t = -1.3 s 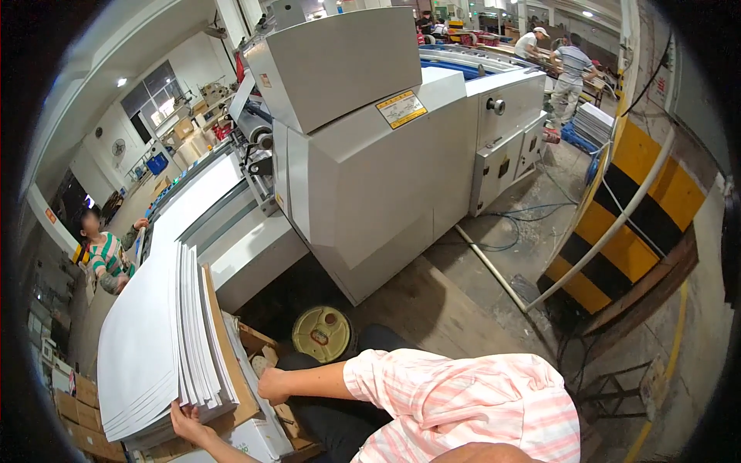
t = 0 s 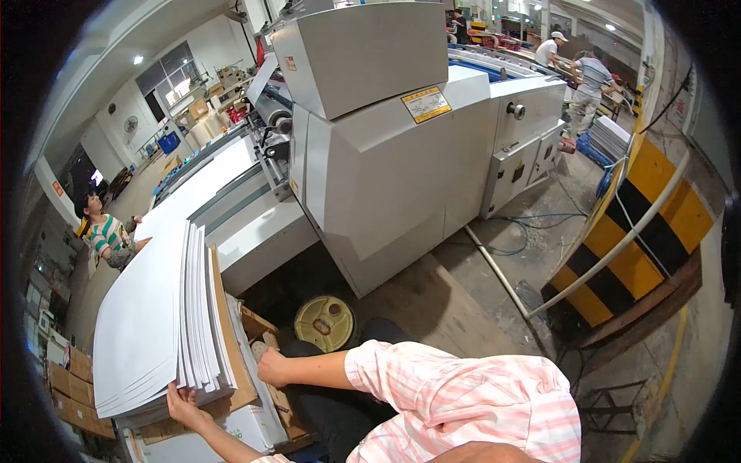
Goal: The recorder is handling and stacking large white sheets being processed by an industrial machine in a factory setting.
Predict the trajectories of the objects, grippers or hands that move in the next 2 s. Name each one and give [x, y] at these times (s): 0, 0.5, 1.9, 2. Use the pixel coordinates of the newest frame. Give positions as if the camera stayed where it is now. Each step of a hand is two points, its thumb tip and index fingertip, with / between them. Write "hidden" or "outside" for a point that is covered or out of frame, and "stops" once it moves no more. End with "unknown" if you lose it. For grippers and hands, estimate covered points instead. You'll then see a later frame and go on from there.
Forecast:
large white paper sheets: [141, 324] [166, 291] [129, 361] [129, 362]
left hand: [168, 385]/[172, 381] [184, 366]/[188, 363] [178, 376]/[186, 371] [179, 376]/[186, 372]
right hand: [274, 378]/[272, 374] [287, 345]/[285, 346] [267, 362]/[265, 358] [269, 367]/[266, 362]

